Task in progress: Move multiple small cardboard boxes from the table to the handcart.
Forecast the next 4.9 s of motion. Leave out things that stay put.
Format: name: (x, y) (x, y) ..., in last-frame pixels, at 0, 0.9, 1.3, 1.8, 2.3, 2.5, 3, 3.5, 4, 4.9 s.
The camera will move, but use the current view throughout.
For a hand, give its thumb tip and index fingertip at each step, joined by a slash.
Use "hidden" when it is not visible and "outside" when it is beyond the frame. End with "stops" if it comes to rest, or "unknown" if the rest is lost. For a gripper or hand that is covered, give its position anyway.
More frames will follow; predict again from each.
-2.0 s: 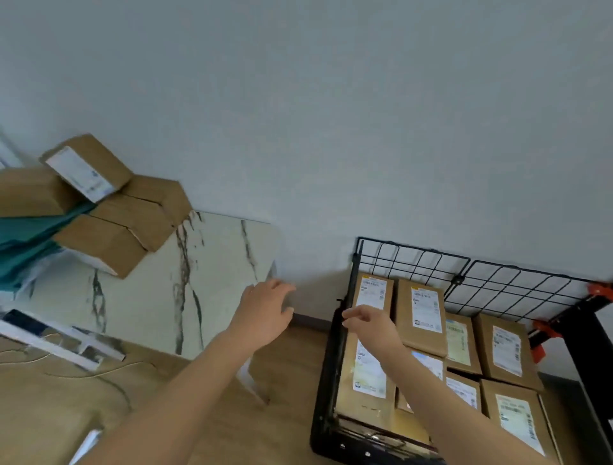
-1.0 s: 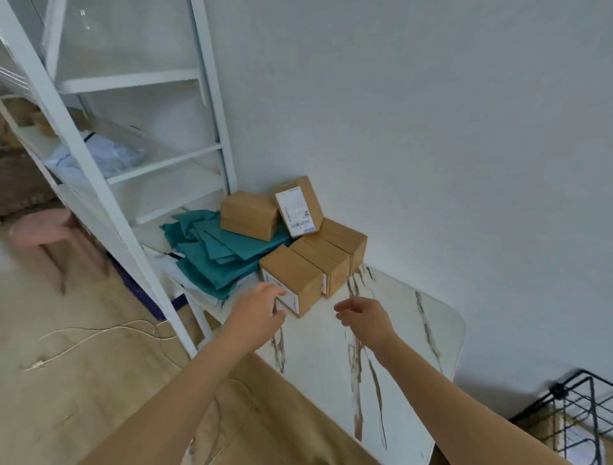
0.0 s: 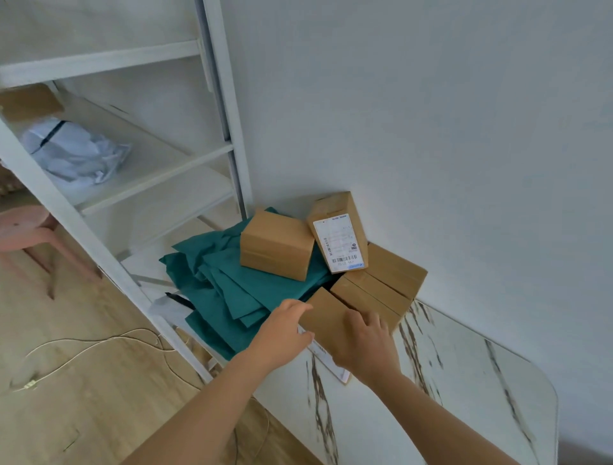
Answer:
small cardboard box with white label: (328, 328) (375, 358) (450, 411) outside outside outside outside outside outside outside
left hand: (315, 326)/(314, 298) (351, 324)/(343, 290) (447, 394)/(436, 389) outside outside outside outside outside outside outside
right hand: (332, 349)/(346, 312) (395, 392)/(400, 369) outside/(488, 457) outside unknown

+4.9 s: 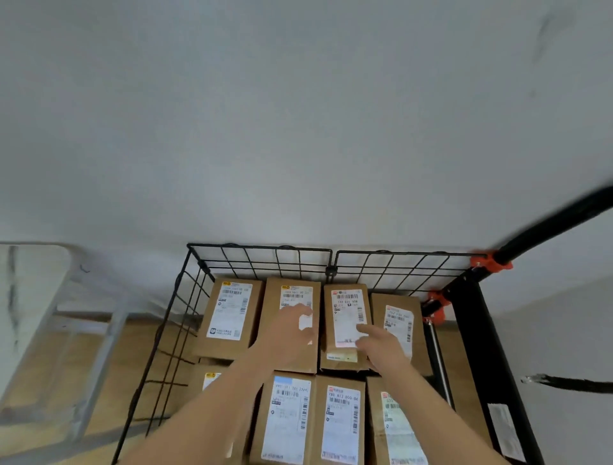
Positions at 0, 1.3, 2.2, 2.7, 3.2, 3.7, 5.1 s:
left hand: (312, 328)/(313, 310) outside outside outside outside outside outside
right hand: (358, 343)/(352, 325) outside outside outside outside outside outside

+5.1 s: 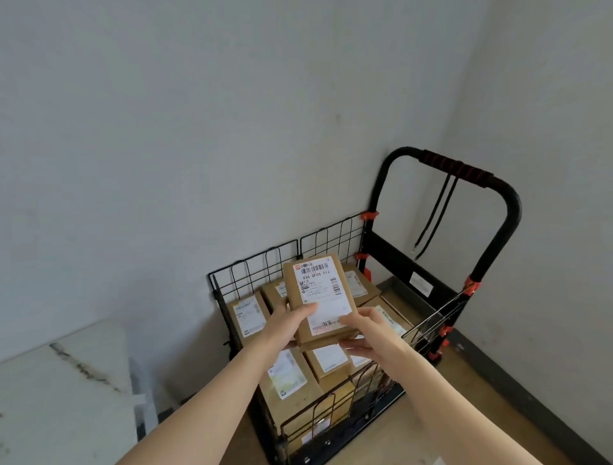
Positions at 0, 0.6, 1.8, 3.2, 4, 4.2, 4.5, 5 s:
small cardboard box with white label: (320, 297) (357, 262) (344, 267) (339, 269) stops
left hand: (320, 304)/(307, 297) (354, 265)/(342, 262) (345, 282)/(334, 266) (287, 302)/(269, 282) outside outside outside outside
right hand: (336, 319)/(346, 316) (369, 271)/(374, 266) (358, 276)/(356, 272) (316, 284)/(307, 279) (73, 442)/(44, 454) outside outside outside

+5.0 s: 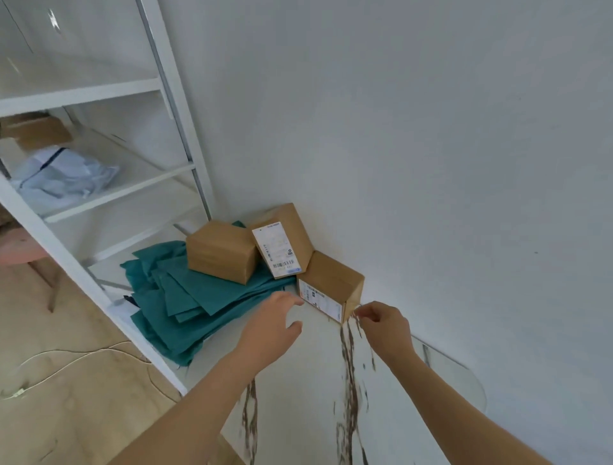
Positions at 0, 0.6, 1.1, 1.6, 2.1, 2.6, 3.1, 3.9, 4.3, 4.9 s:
small cardboard box with white label: (330, 287) (334, 285) (334, 294) (364, 333) (393, 364) (451, 386) outside outside outside outside
left hand: (302, 317)/(306, 296) (310, 260)/(321, 249) (313, 263)/(322, 257) (331, 287)/(340, 271) (370, 322)/(371, 310) (435, 353)/(429, 362) outside outside outside outside
right hand: (367, 319)/(354, 311) (342, 294)/(343, 276) (336, 311)/(351, 286) (367, 331)/(398, 325) (411, 360)/(432, 374) (485, 414)/(483, 424) outside outside outside outside

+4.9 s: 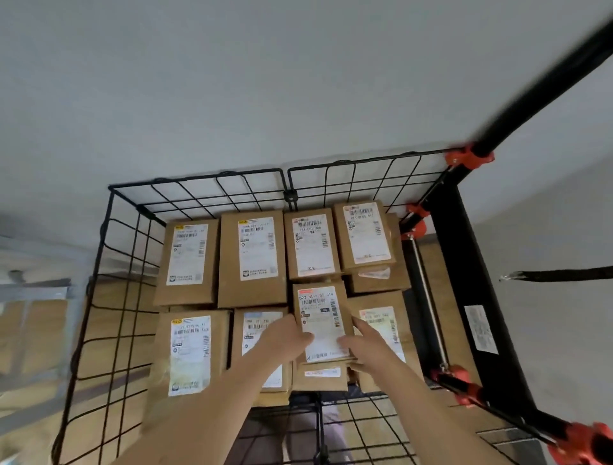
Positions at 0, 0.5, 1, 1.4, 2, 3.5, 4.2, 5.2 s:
small cardboard box with white label: (322, 321) (317, 329) (309, 320) (308, 319) (304, 332) stops
left hand: (307, 337)/(306, 343) (285, 324)/(288, 327) (283, 337)/(282, 323) (277, 326)/(278, 315) (204, 337)/(217, 312) outside outside outside
right hand: (341, 344)/(342, 318) (327, 350)/(339, 317) (327, 352)/(334, 310) (325, 350)/(335, 311) (279, 336)/(279, 312) outside outside outside

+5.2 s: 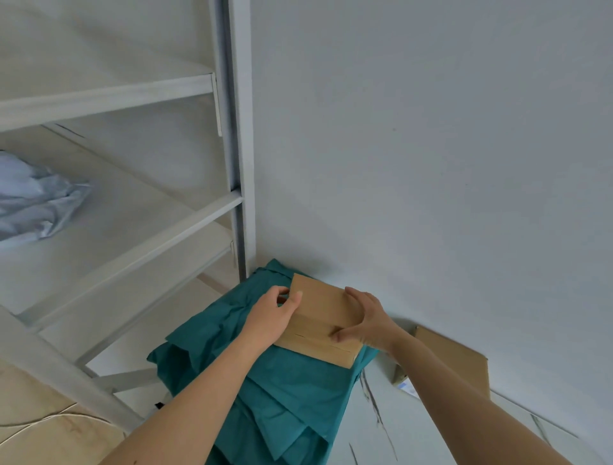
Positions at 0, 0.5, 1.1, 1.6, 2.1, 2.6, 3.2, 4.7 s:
small brown cardboard box: (321, 320) (344, 309) (423, 344) outside outside outside outside outside
left hand: (300, 289)/(290, 285) (312, 262)/(313, 267) (415, 307)/(383, 293) outside unknown
right hand: (331, 339)/(343, 289) (369, 296)/(374, 306) (480, 356)/(439, 373) outside unknown

